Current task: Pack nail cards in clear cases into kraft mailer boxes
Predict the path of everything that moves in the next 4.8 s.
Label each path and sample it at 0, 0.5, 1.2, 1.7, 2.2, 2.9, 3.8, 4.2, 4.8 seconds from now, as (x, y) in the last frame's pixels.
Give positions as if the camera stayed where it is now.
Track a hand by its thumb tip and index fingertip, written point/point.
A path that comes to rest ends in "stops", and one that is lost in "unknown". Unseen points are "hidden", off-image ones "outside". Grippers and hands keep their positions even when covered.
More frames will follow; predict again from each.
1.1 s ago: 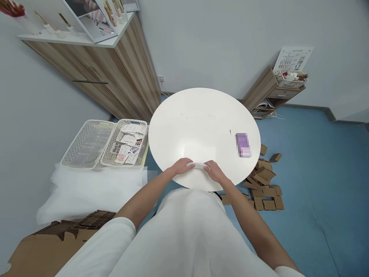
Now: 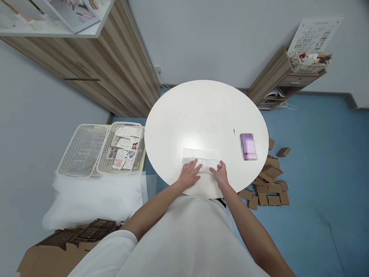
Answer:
white foam-wrapped nail card case: (204, 165) (203, 167) (203, 167) (201, 168) (205, 167) (211, 166) (211, 172) (212, 182) (210, 170)
left hand: (199, 177)/(202, 165) (203, 180)/(208, 169) (200, 185)/(208, 174) (198, 176)/(185, 171) unknown
right hand: (211, 168)/(219, 162) (211, 173)/(211, 168) (213, 176)/(208, 166) (212, 175)/(206, 165) (212, 175)/(207, 165) (213, 172)/(210, 164) (213, 179)/(208, 174) (214, 184)/(210, 179) (211, 168)/(209, 162)

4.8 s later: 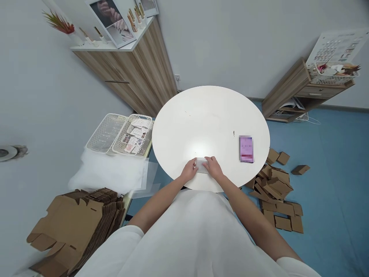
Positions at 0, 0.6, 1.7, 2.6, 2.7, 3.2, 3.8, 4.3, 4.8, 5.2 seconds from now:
white foam-wrapped nail card case: (202, 164) (202, 163) (175, 149) (160, 134) stops
kraft cardboard mailer box: (68, 229) (68, 229) (68, 229) (68, 229) (68, 229) (68, 229) (68, 229) (68, 229) (68, 229) (76, 226)
left hand: (198, 168)/(198, 160) (197, 167)/(195, 161) (169, 153)/(170, 150) (156, 145)/(153, 137) (156, 145)/(153, 136) (155, 147)/(153, 137) (151, 156)/(152, 146) (130, 183)/(133, 175) (87, 224)/(88, 216) (87, 244)/(81, 240)
right hand: (204, 164)/(204, 159) (207, 171)/(205, 166) (176, 155)/(179, 147) (157, 141)/(164, 133) (156, 141)/(165, 133) (157, 145)/(166, 135) (160, 152)/(155, 144) (143, 165)/(141, 160) (101, 203)/(96, 198) (99, 206)/(94, 202)

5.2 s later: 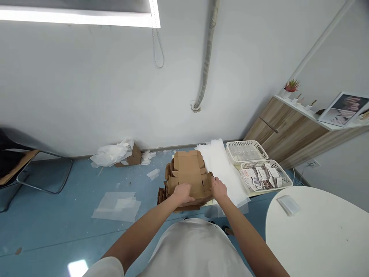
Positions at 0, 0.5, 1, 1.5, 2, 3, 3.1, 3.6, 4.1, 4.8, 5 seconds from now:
kraft cardboard mailer box: (189, 175) (190, 176) (191, 172) (200, 181) (208, 185) outside outside outside outside outside outside
left hand: (194, 201)/(191, 192) (196, 203)/(191, 192) (191, 189)/(191, 193) (192, 203)/(196, 206) (189, 192)/(186, 180) (308, 275)/(295, 262) outside/(306, 275) outside outside/(315, 258) outside outside
right hand: (212, 188)/(212, 181) (214, 183)/(214, 182) (206, 190)/(213, 181) (214, 178)/(213, 178) (226, 187)/(224, 184) outside outside outside outside outside outside

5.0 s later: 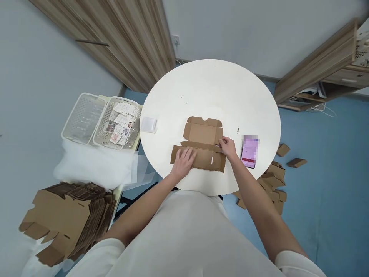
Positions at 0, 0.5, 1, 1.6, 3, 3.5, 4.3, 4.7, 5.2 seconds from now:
kraft cardboard mailer box: (202, 146) (200, 150) (197, 151) (190, 153) (189, 155) (189, 155) (196, 154) (203, 153) (209, 151)
left hand: (191, 166)/(197, 154) (193, 167)/(197, 148) (184, 172)/(179, 151) (169, 164)/(168, 159) (170, 165)/(171, 162) (173, 170)/(170, 152) (184, 176)/(183, 151) (196, 177)/(193, 151) (202, 178)/(198, 151)
right hand: (221, 140)/(218, 140) (212, 153)/(218, 139) (205, 172)/(204, 153) (195, 176)/(197, 157) (188, 183)/(195, 157) (189, 182)/(195, 157) (207, 175)/(221, 163) (215, 172)/(219, 161) (222, 166)/(223, 166)

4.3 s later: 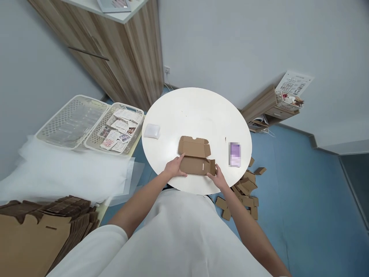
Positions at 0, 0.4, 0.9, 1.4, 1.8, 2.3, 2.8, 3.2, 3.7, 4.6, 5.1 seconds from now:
white foam-wrapped nail card case: (152, 131) (152, 131) (152, 131) (152, 131) (152, 131) (152, 131) (152, 131) (152, 131) (152, 131) (172, 146) (202, 155)
kraft cardboard mailer box: (194, 157) (201, 156) (204, 155) (206, 153) (205, 152) (202, 149) stops
left hand: (187, 176)/(185, 154) (198, 176)/(193, 154) (203, 176)/(197, 153) (204, 174)/(195, 152) (199, 171)/(192, 162) (199, 170)/(189, 159) (188, 169)/(183, 159) (155, 147)/(153, 139) (149, 137)/(145, 128) (165, 150)/(165, 146) (198, 162)/(200, 152)
right hand: (208, 173)/(216, 163) (213, 169)/(214, 162) (216, 167)/(216, 167) (216, 167)/(218, 164) (218, 167)/(216, 163) (211, 168)/(213, 160) (215, 163)/(221, 157) (187, 144)/(190, 141) (156, 132)/(161, 132) (176, 150)/(178, 146) (209, 162)/(207, 157)

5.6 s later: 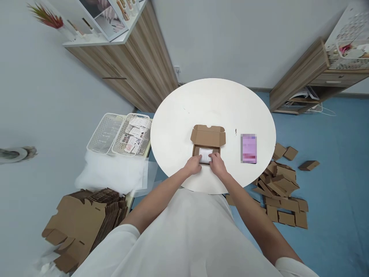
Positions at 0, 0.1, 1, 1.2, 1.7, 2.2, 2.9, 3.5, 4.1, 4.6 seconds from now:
kraft cardboard mailer box: (207, 146) (207, 146) (207, 146) (207, 147) (207, 143) (208, 149) (206, 161) (200, 167) (191, 165) (192, 165)
left hand: (199, 167)/(203, 162) (199, 168)/(203, 163) (192, 139)/(192, 141) (189, 137)/(193, 140) (187, 136)/(196, 138) (184, 139)/(193, 139) (183, 146)/(197, 150) (189, 166)/(190, 160) (179, 168)/(180, 162) (177, 174)/(178, 164)
right hand: (212, 163)/(207, 157) (211, 163)/(207, 157) (233, 143)/(232, 142) (231, 141)/(224, 143) (233, 138)/(222, 137) (236, 145)/(225, 143) (235, 159)/(224, 158) (211, 174)/(213, 164) (197, 182)/(202, 170) (199, 183)/(206, 171)

